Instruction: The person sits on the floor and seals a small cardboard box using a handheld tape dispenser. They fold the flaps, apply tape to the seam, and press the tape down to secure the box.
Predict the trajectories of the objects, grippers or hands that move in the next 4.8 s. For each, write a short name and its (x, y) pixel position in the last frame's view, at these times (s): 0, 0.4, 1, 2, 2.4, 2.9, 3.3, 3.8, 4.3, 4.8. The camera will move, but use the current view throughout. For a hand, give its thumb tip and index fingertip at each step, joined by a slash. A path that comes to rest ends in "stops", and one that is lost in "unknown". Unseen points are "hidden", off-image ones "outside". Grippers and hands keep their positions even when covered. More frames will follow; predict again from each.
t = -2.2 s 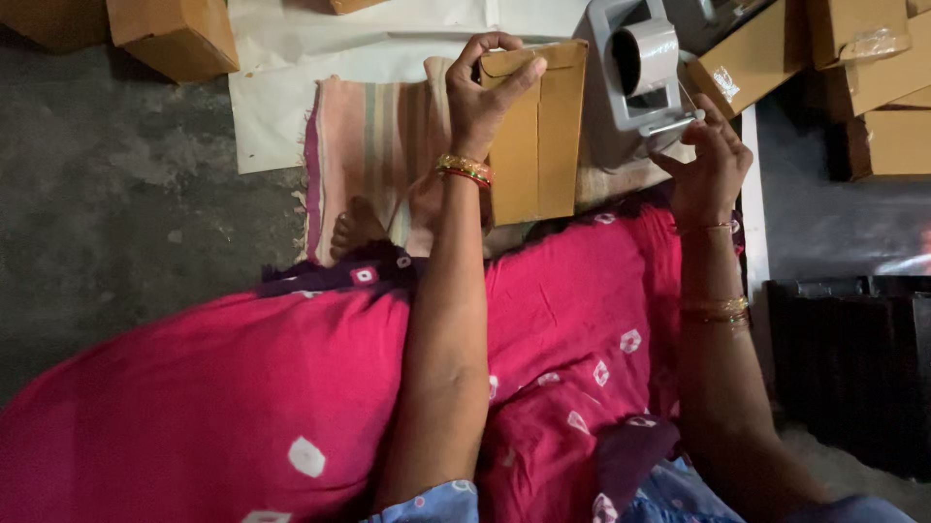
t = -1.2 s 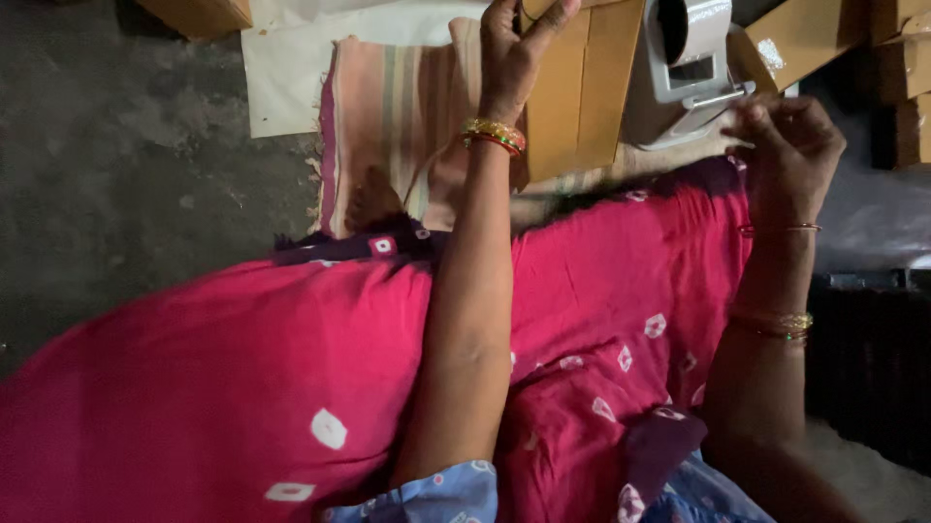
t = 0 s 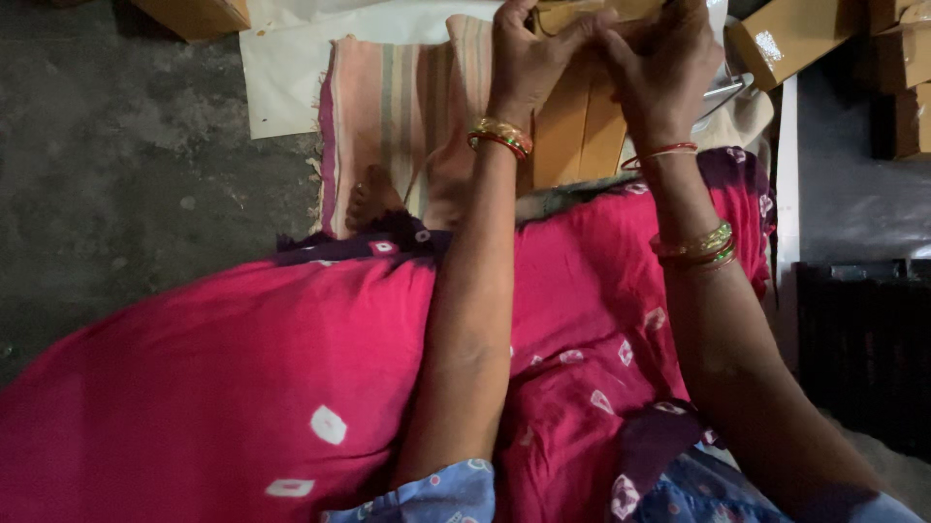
small brown cardboard box: (582, 90) (589, 94) (587, 101) (587, 111) (590, 111) (547, 69) (568, 92) (623, 85) (578, 78) (593, 78)
left hand: (608, 20)/(589, 0) (605, 16)/(595, 0) (588, 13)/(581, 5) (602, 46)/(588, 22) (596, 26)/(596, 20) outside (469, 11)/(473, 16) (519, 100)/(516, 110) (538, 1)/(543, 4) (552, 2)/(556, 28)
right hand: (610, 33)/(645, 28) (615, 31)/outside (599, 43)/(627, 10) (605, 79)/(635, 3) (614, 48)/(629, 9) (608, 88)/(612, 26) (655, 84)/(628, 47) (639, 111)/(683, 30) (630, 46)/(659, 0) (665, 8)/(647, 32)

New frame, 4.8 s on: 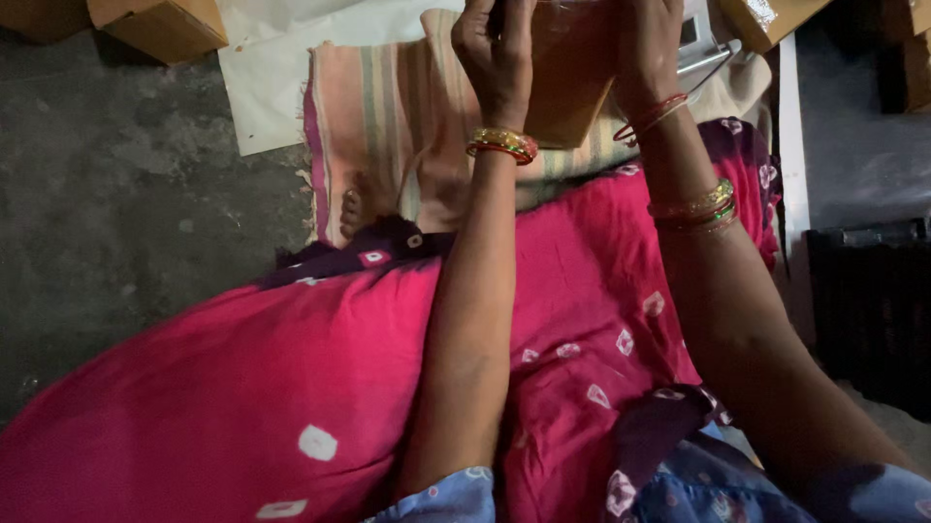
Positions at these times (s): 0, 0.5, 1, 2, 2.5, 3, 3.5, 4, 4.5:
left hand: outside/(526, 12) outside/(516, 22) outside (532, 10)/outside (557, 8)/outside (553, 13)/outside (556, 16)/outside (565, 24)/outside (542, 19)/outside
right hand: outside/(628, 5) outside/(635, 3) (652, 6)/outside outside (585, 5)/outside (574, 27)/outside (587, 23)/outside (582, 22)/outside (606, 21)/outside

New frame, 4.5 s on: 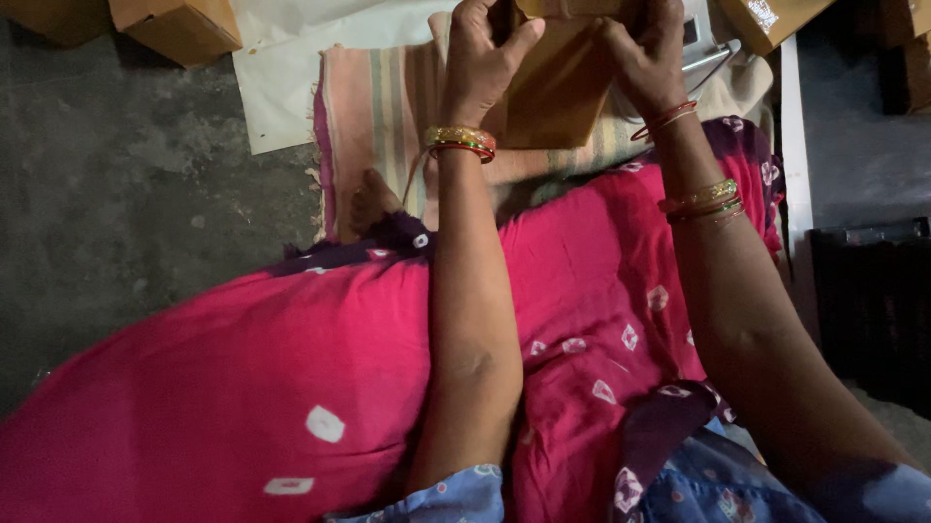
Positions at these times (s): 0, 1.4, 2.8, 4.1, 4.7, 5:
left hand: (541, 22)/(532, 0) (542, 22)/outside (569, 24)/outside stops
right hand: (605, 24)/outside (597, 14)/outside (728, 50)/(724, 28) (719, 94)/(726, 86) (705, 69)/(708, 68) (704, 73)/(716, 67)

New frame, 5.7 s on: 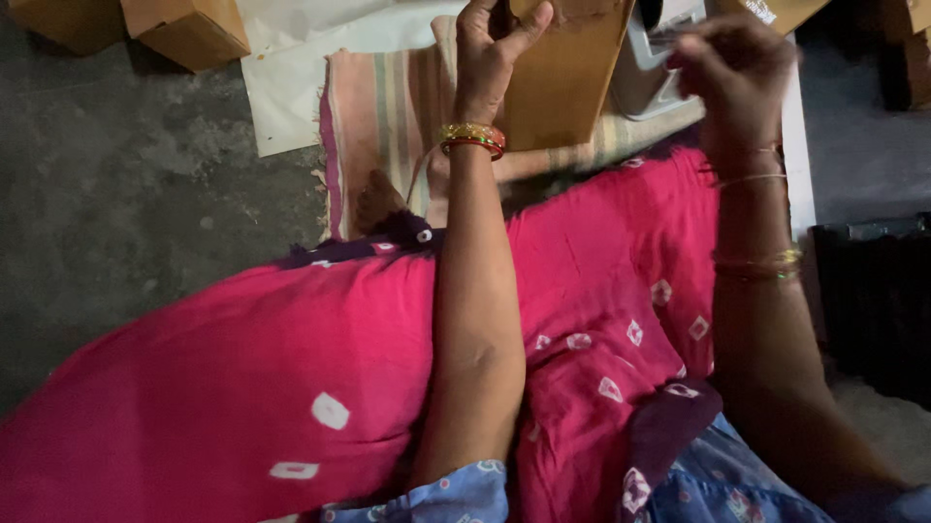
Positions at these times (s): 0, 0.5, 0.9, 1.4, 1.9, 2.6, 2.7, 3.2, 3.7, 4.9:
small brown cardboard box: (561, 67) (559, 73) (564, 78) (564, 73) (566, 73) (519, 91) (524, 83) (518, 92) (519, 88) (516, 83)
left hand: (546, 8)/outside (553, 12)/outside (567, 23)/(544, 7) (571, 26)/(544, 1) (526, 7)/outside (394, 56)/(424, 64) (409, 63)/(434, 87) (461, 71)/(440, 89) (464, 68)/(442, 89) (455, 84)/(449, 90)
right hand: (686, 41)/(691, 36) (585, 21)/(604, 31) (591, 26)/(642, 13) (603, 4)/(620, 5) outside (509, 140)/(507, 91) (512, 129)/(518, 79) (519, 84)/(558, 15) (514, 123)/(569, 49) (538, 107)/(585, 51)

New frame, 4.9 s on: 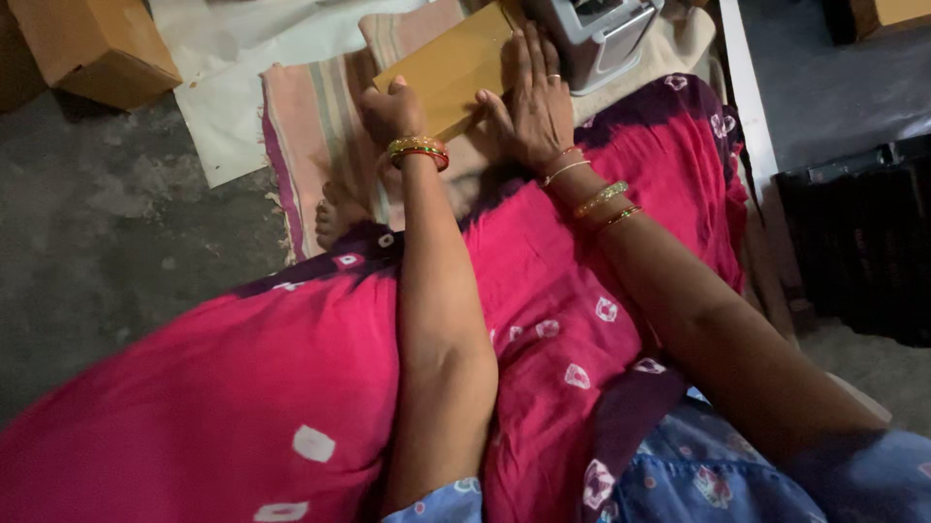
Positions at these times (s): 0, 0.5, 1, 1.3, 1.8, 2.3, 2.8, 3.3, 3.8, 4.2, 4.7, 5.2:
left hand: (397, 80)/(392, 87) (393, 84)/(383, 85) (396, 69)/(384, 80) (398, 71)/(393, 90) (408, 75)/(391, 72) (408, 75)/(383, 70) (410, 76)/(392, 71) (401, 75)/(380, 86) (411, 73)/(405, 92) (412, 70)/(400, 83) (411, 74)/(406, 80) (405, 79)/(376, 89)
right hand: (479, 96)/(520, 31) (481, 92)/(510, 43) (473, 100)/(509, 44) (467, 100)/(499, 46) (447, 73)/outside (466, 106)/(502, 36) (449, 58)/outside (466, 89)/(500, 37) (462, 34)/outside (474, 71)/(504, 18) (454, 68)/outside (460, 93)/(487, 16)

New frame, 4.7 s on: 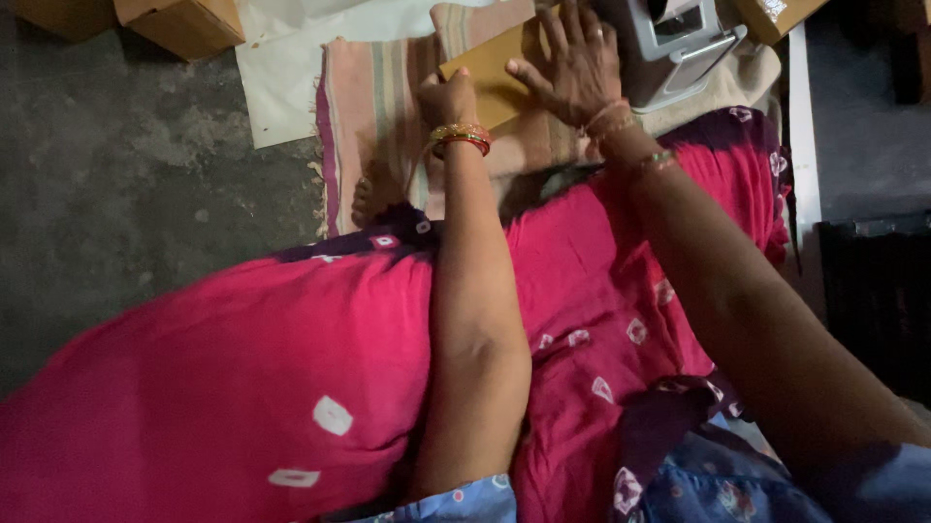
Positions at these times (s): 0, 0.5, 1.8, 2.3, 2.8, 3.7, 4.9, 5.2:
small brown cardboard box: (516, 68) (514, 71) (514, 66) (512, 80) (517, 83) (517, 83) (530, 86) (540, 87)
left hand: (463, 71)/(456, 77) (456, 76)/(424, 83) (424, 31)/(436, 40) (459, 65)/(434, 70) (453, 68)/(440, 74) (455, 72)/(446, 73) (418, 55)/(427, 91) (410, 53)/(436, 94)
right hand: (511, 69)/(548, 4) (513, 95)/(550, 23) (572, 77)/(597, 36) (534, 90)/(564, 50) (513, 116)/(573, 44) (508, 138)/(574, 69) (429, 70)/(423, 25) (439, 101)/(434, 31)

